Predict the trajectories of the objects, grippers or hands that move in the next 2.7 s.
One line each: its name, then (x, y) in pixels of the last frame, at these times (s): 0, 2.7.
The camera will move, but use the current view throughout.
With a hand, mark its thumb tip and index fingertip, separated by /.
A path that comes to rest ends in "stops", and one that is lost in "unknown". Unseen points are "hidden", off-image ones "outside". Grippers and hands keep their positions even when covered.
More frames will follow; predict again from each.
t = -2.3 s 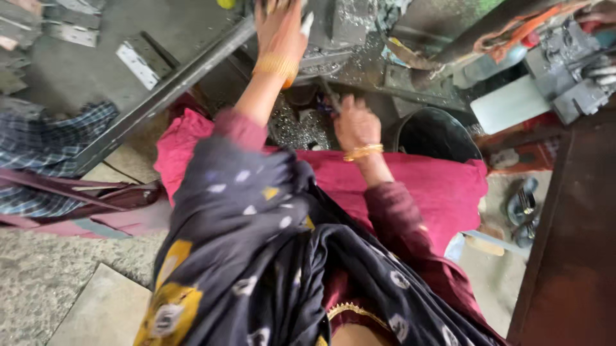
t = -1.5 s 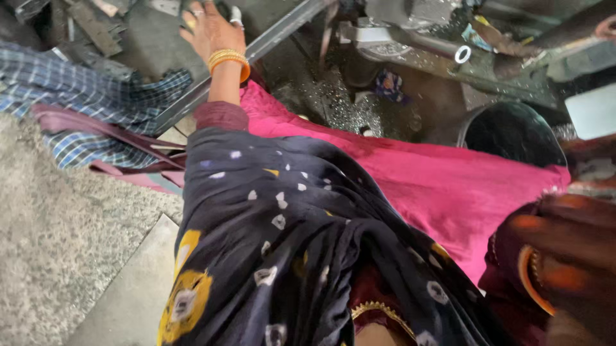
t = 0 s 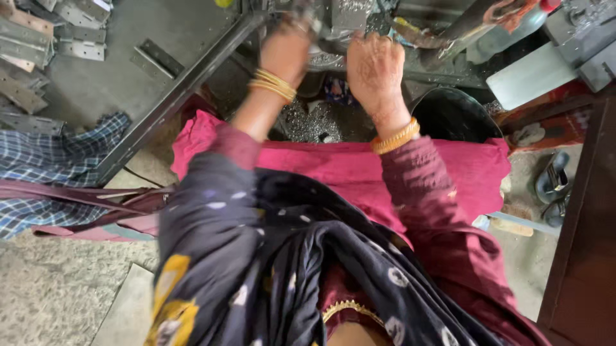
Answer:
bent metal lever handle: (335, 46) (341, 82)
right hand: (356, 49)/(358, 38) (357, 98)/(359, 92)

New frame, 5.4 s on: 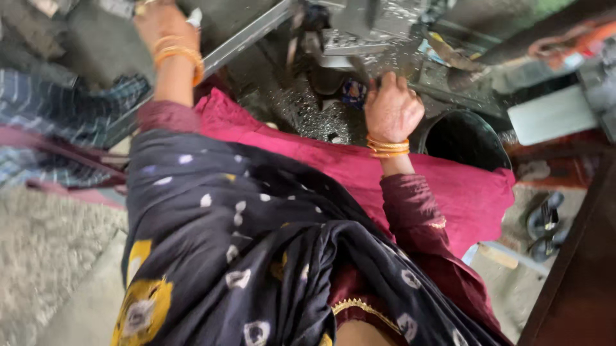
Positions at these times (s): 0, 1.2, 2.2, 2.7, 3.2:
bent metal lever handle: (357, 66) (363, 77) (348, 92) (356, 98) (355, 93)
right hand: (371, 84)/(384, 86) (370, 95)/(380, 82) (349, 117)/(363, 119) (352, 123)/(364, 123) (361, 112)/(368, 111)

